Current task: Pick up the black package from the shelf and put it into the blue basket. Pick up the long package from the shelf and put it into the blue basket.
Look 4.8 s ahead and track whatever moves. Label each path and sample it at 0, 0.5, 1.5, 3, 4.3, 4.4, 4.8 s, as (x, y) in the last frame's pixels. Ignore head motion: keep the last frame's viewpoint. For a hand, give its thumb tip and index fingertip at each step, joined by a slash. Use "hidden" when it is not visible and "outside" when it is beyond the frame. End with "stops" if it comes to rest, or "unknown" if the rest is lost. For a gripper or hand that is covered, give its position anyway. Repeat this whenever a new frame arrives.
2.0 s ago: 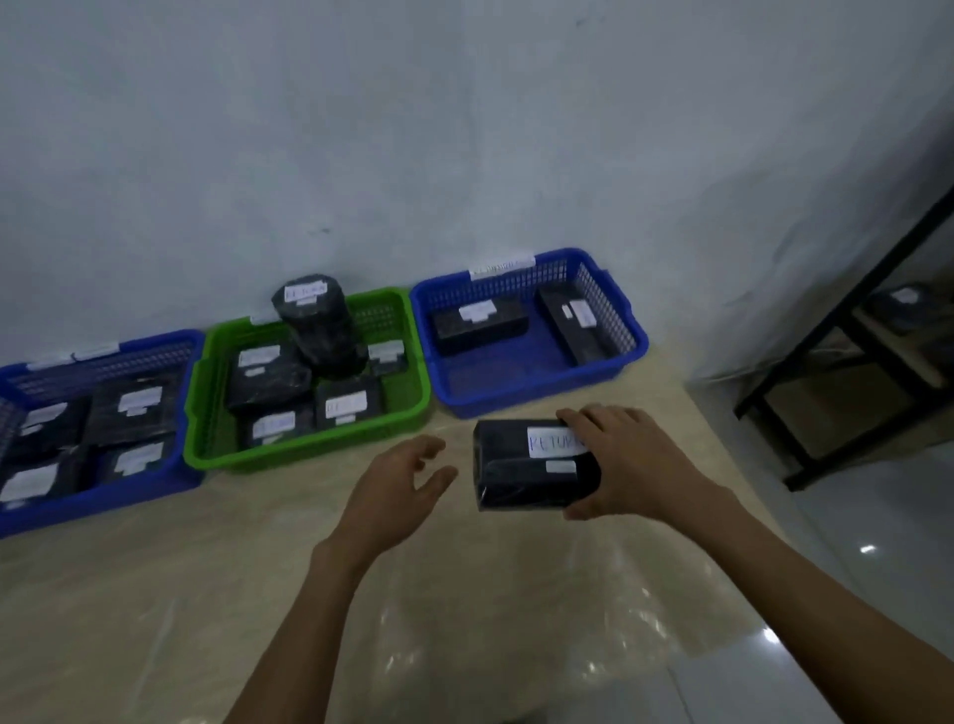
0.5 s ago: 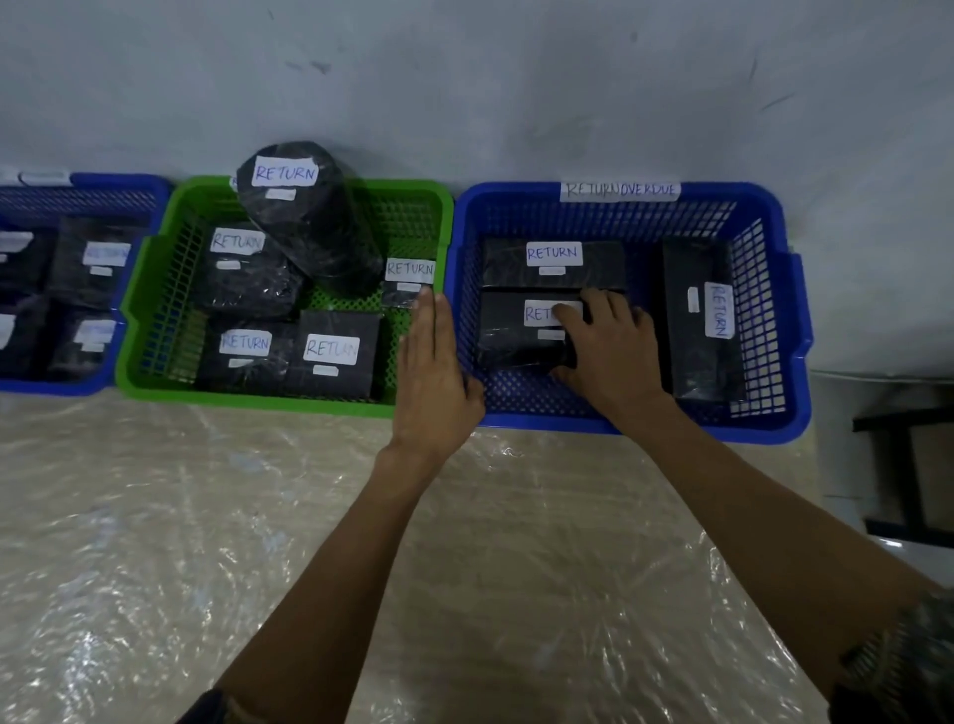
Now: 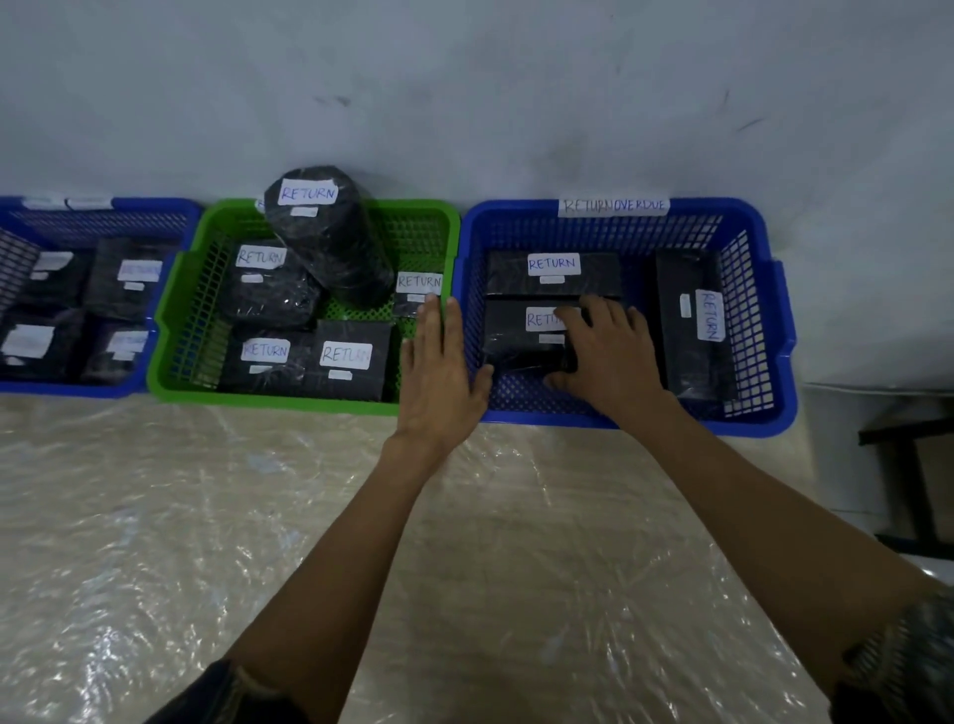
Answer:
left hand: (487, 361)/(446, 297) (416, 449)/(406, 404) outside outside outside outside outside
right hand: (548, 381)/(564, 310) (498, 432)/(505, 390) outside outside outside outside outside

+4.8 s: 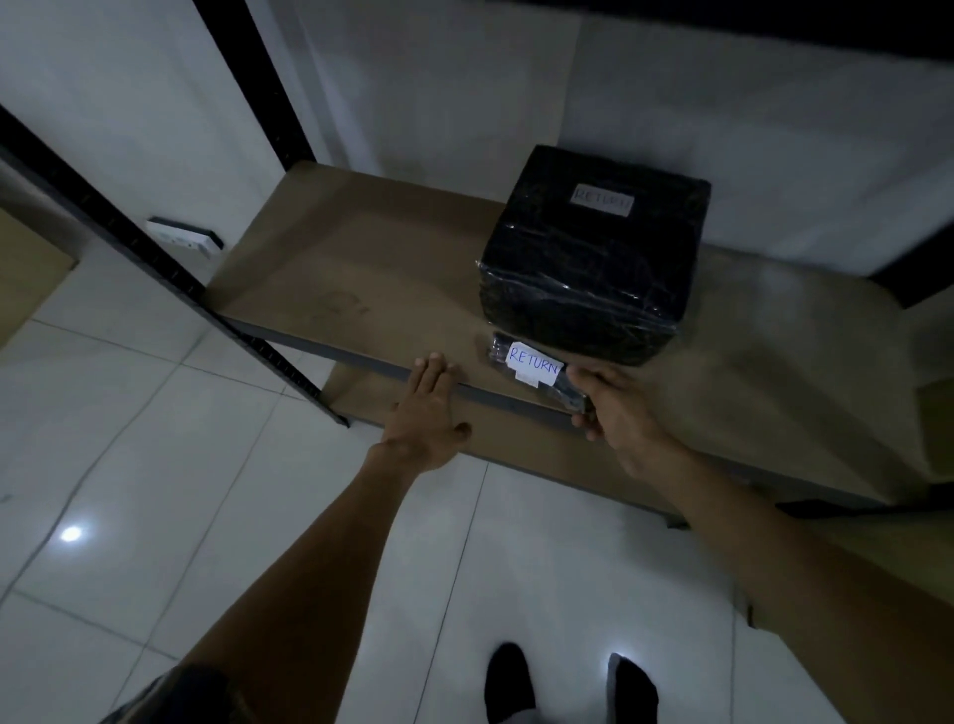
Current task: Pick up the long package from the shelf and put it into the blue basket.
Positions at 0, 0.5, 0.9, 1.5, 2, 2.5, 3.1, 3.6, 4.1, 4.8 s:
long thin black package with RETURN label: (540, 373) (837, 673) hidden hidden hidden hidden hidden hidden hidden outside
left hand: (469, 422)/(450, 360) outside/(533, 662) unknown
right hand: (568, 365)/(562, 375) (934, 680)/(868, 666) unknown

